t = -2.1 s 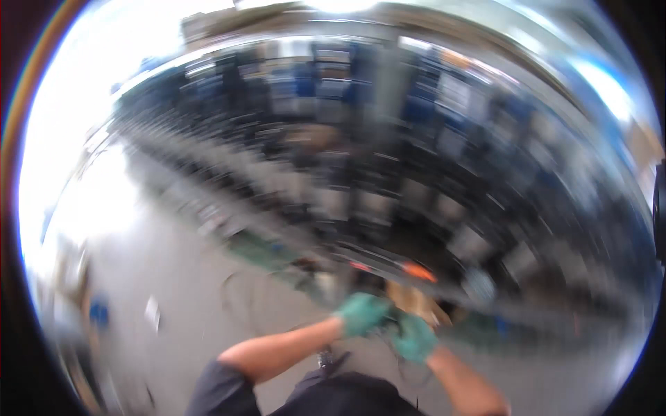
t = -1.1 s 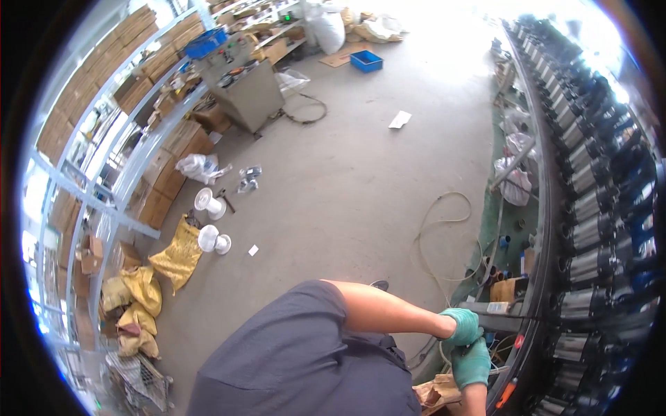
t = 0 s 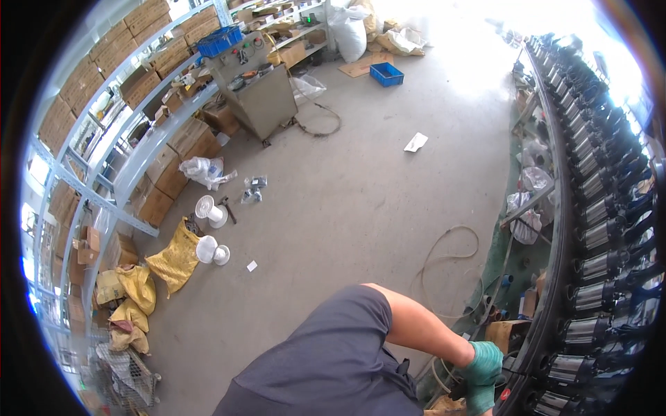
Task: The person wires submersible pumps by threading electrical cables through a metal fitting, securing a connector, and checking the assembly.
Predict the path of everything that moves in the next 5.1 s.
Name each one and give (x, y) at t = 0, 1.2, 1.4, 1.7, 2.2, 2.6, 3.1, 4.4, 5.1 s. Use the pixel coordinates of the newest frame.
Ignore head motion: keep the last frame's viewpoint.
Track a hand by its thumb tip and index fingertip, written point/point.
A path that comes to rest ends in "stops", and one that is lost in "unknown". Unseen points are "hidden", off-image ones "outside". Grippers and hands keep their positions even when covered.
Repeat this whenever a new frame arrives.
translucent air hose with metal fitting: (441, 379) (506, 408) outside outside outside outside outside outside (447, 402)
thin white wire: hidden hidden (503, 385) (476, 398) hidden hidden hidden hidden hidden
left hand: (490, 378)/(485, 372) (524, 403)/(500, 410) outside outside outside outside outside outside (486, 375)/(487, 378)
right hand: (481, 373)/(487, 363) (503, 410)/(495, 412) outside/(495, 415) outside outside outside outside outside (483, 388)/(481, 385)

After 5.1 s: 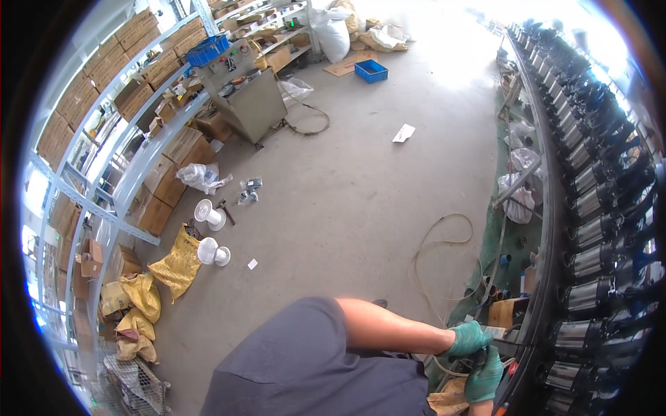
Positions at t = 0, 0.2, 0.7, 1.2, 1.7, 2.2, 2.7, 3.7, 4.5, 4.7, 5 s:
translucent air hose with metal fitting: (450, 370) (456, 357) (476, 320) (494, 279) (479, 323) (476, 373) (476, 377) (475, 376) (502, 376) (514, 371) (498, 383)
thin white wire: hidden hidden (452, 292) (500, 275) (490, 337) (496, 373) (498, 373) (501, 375) (521, 383) (522, 381) (510, 384)
left hand: (486, 339)/(488, 343) (492, 337)/(490, 338) (508, 313)/(506, 312) (509, 248)/(496, 265) (506, 287)/(491, 297) (481, 370)/(488, 358) (474, 380)/(483, 370) (469, 376)/(469, 374) (497, 383)/(490, 382) (514, 377)/(509, 375) (495, 383)/(501, 383)
right hand: (484, 350)/(482, 348) (490, 339)/(482, 342) (497, 314)/(497, 314) (496, 328)/(503, 315) (515, 358)/(511, 344) (511, 381)/(504, 365) (490, 382)/(503, 363) (506, 383)/(513, 379) (534, 401)/(539, 402) (514, 406)/(518, 407) (489, 409)/(491, 405)

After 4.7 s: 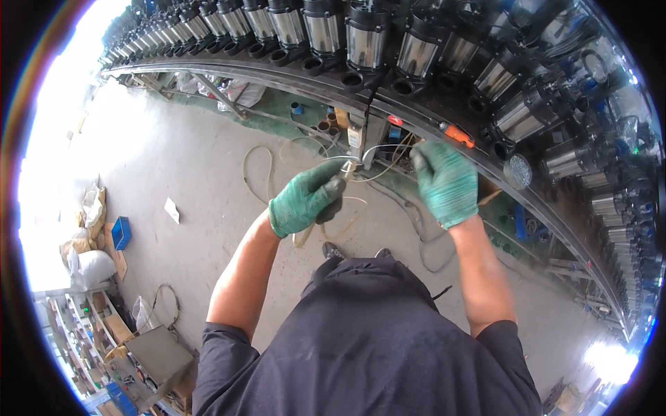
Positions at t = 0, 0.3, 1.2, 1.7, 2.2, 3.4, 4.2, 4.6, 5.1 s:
translucent air hose with metal fitting: (344, 175) (366, 190) (370, 156) (407, 156) (446, 228) (464, 236) (483, 232) (477, 189) (466, 167)
thin white wire: (377, 148) (374, 169) (464, 298) hidden hidden hidden hidden hidden hidden
left hand: (346, 185)/(358, 174) (361, 200)/(373, 180) (352, 158)/(345, 166) (396, 177)/(396, 184) (446, 212)/(447, 195) (465, 218)/(461, 226) (488, 211)/(478, 225) (480, 169)/(474, 186) (461, 146)/(464, 145)
right hand: (416, 155)/(420, 148) (420, 180)/(416, 176) (457, 317)/(456, 320) (493, 226)/(497, 220) (477, 221)/(464, 218) (476, 250)/(478, 235) (486, 244)/(490, 232) (482, 201)/(484, 190) (464, 175)/(472, 167)

